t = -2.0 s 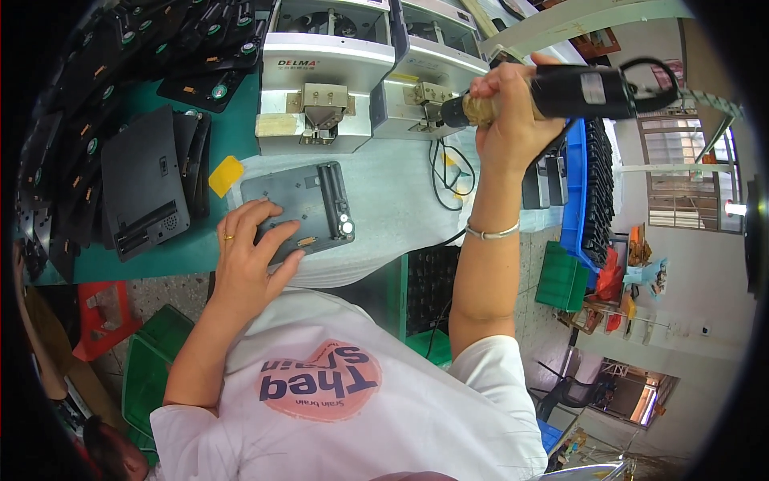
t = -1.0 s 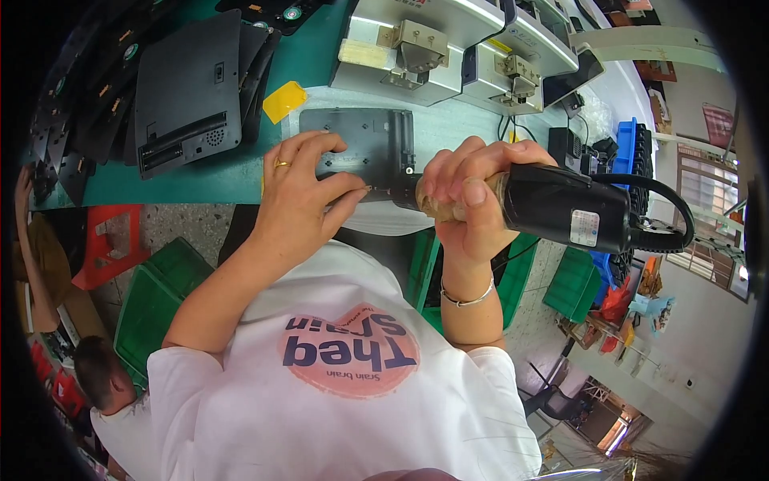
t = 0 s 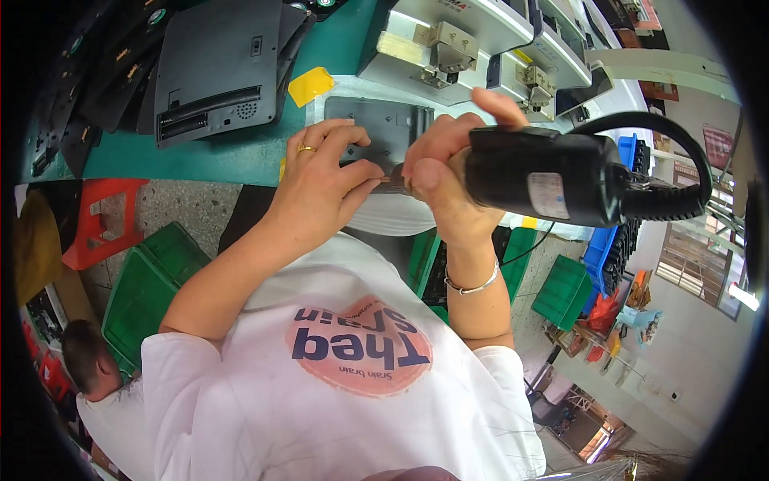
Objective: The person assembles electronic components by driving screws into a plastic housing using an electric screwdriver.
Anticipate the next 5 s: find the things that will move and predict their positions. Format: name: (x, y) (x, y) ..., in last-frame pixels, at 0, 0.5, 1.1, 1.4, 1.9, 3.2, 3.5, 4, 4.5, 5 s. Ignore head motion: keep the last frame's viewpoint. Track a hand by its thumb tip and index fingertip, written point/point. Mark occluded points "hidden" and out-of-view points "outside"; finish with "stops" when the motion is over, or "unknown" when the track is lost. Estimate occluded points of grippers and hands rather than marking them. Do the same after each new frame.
black electric screwdriver: (511, 172) (504, 203) (635, 176) (633, 166) (633, 151) (500, 198) (469, 198) (466, 201) (478, 192) (559, 215)
left hand: (369, 185)/(371, 178) (373, 190)/(376, 182) (362, 194)/(368, 180) (361, 195)/(367, 181) (362, 192)/(368, 182) (371, 198)/(381, 152) (374, 194)/(382, 148) (374, 195)/(384, 144) (377, 196)/(387, 142) (371, 194)/(386, 130)
right hand: (396, 168)/(472, 84) (420, 169)/(488, 148) (633, 142)/(657, 152) (626, 130)/(651, 138) (621, 111)/(646, 117) (431, 175)/(500, 130) (378, 183)/(454, 106) (383, 175)/(452, 141) (409, 169)/(485, 151) (573, 202)/(606, 176)

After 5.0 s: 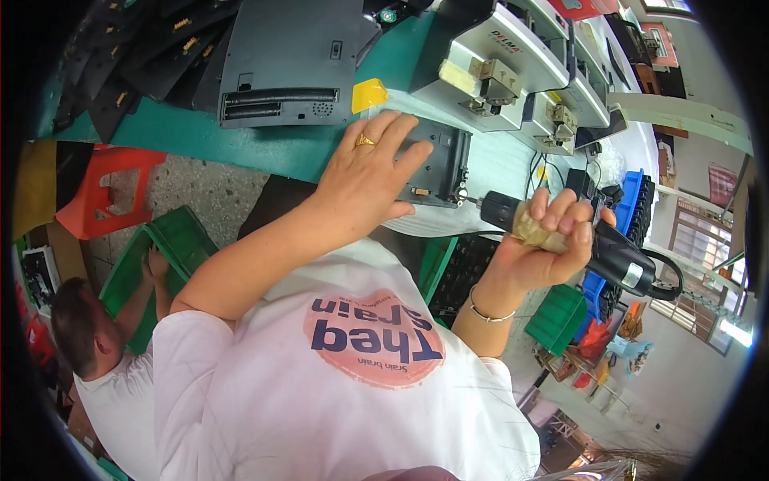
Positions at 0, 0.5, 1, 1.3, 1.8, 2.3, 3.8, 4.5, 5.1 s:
black electric screwdriver: (571, 239) (587, 254) (560, 223) (558, 224) (554, 222) (561, 231) (623, 150) (616, 187) (584, 214)
black plastic housing: (421, 160) (417, 199) (283, 39) (298, 40) (292, 49) stops
black plastic housing: hidden outside outside outside outside outside (425, 177) (415, 163) (410, 162)
left hand: (404, 204)/(428, 148) (398, 245)/(427, 178) (306, 101)/(247, 8) (326, 95)/(265, 31) unknown
right hand: (583, 229)/(612, 209) (602, 243)/(614, 233) (559, 204)/(578, 193) (548, 201)/(569, 191) (551, 204)/(569, 192) (559, 213)/(579, 201) (594, 109)/(629, 101) (592, 150)/(625, 125) (563, 197)/(597, 175)

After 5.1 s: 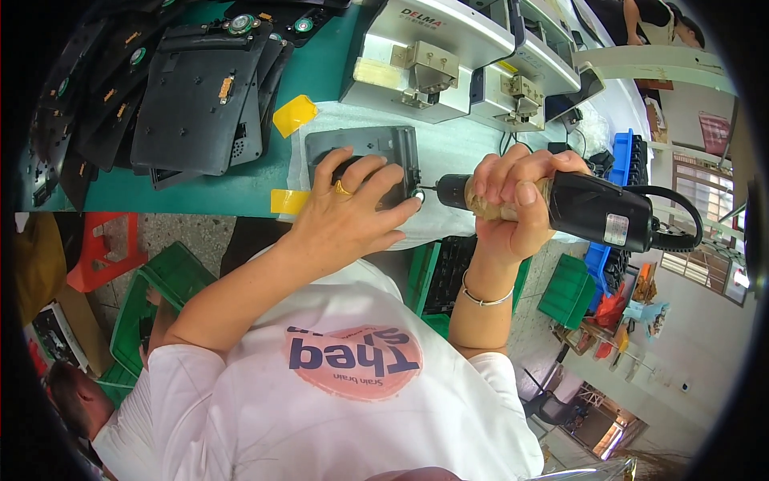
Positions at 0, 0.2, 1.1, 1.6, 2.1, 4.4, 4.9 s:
black electric screwdriver: (555, 203) (555, 207) (574, 217) (576, 228) (576, 230) (567, 231) (565, 233)
left hand: (392, 238)/(412, 208) (388, 231)/(413, 205) (383, 213)/(409, 203) (406, 202)/(417, 198) (400, 198)/(409, 193) (402, 208)/(402, 208) (391, 225)/(415, 209)
right hand: (524, 187)/(567, 151) (530, 188)/(573, 153) (569, 202)/(601, 176) (577, 213)/(607, 192) (577, 216)/(606, 197) (568, 214)/(595, 198) (567, 218)/(595, 197)

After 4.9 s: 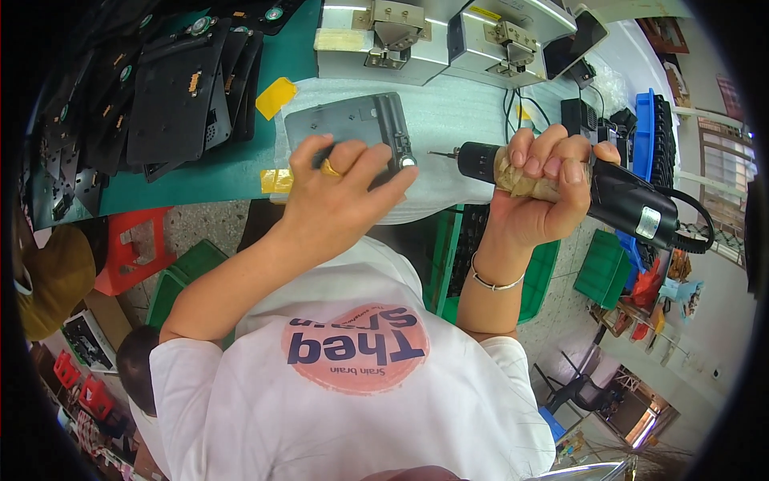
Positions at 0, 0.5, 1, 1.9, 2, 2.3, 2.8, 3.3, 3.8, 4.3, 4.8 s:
black electric screwdriver: (577, 186) (560, 171) (536, 150) (601, 78) (573, 52) (554, 32) outside (573, 156) (546, 185) (523, 188) (537, 171)
left hand: (388, 197)/(409, 176) (372, 190)/(401, 177) (376, 192)/(404, 177) (385, 196)/(404, 178) (381, 195)/(407, 178) (379, 192)/(406, 179) (386, 194)/(401, 164) (386, 193)/(394, 150) (387, 191)/(409, 166) stops

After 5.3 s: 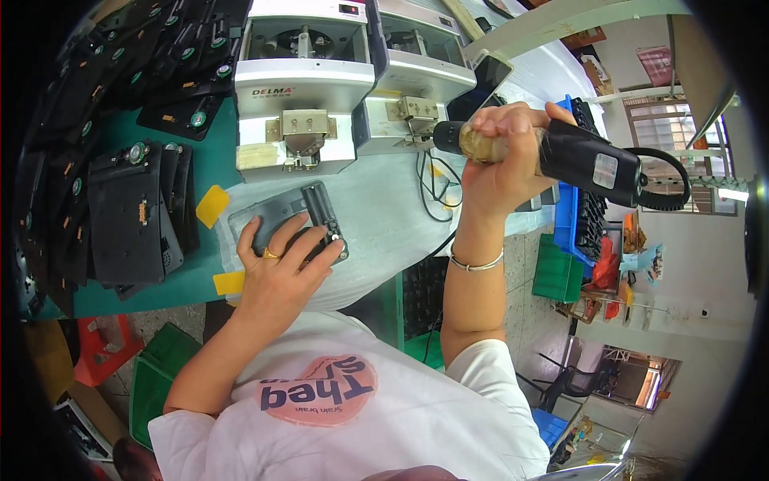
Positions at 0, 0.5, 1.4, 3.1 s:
black electric screwdriver: (543, 153) (530, 145) (432, 263) (393, 272)
left hand: (324, 274)/(338, 249) (323, 274)/(337, 248) (299, 287)/(302, 269) (302, 283)/(299, 270)
right hand: (518, 117)/(551, 100) (491, 114)/(528, 92) (402, 266)/(434, 200) (322, 275)/(362, 233)

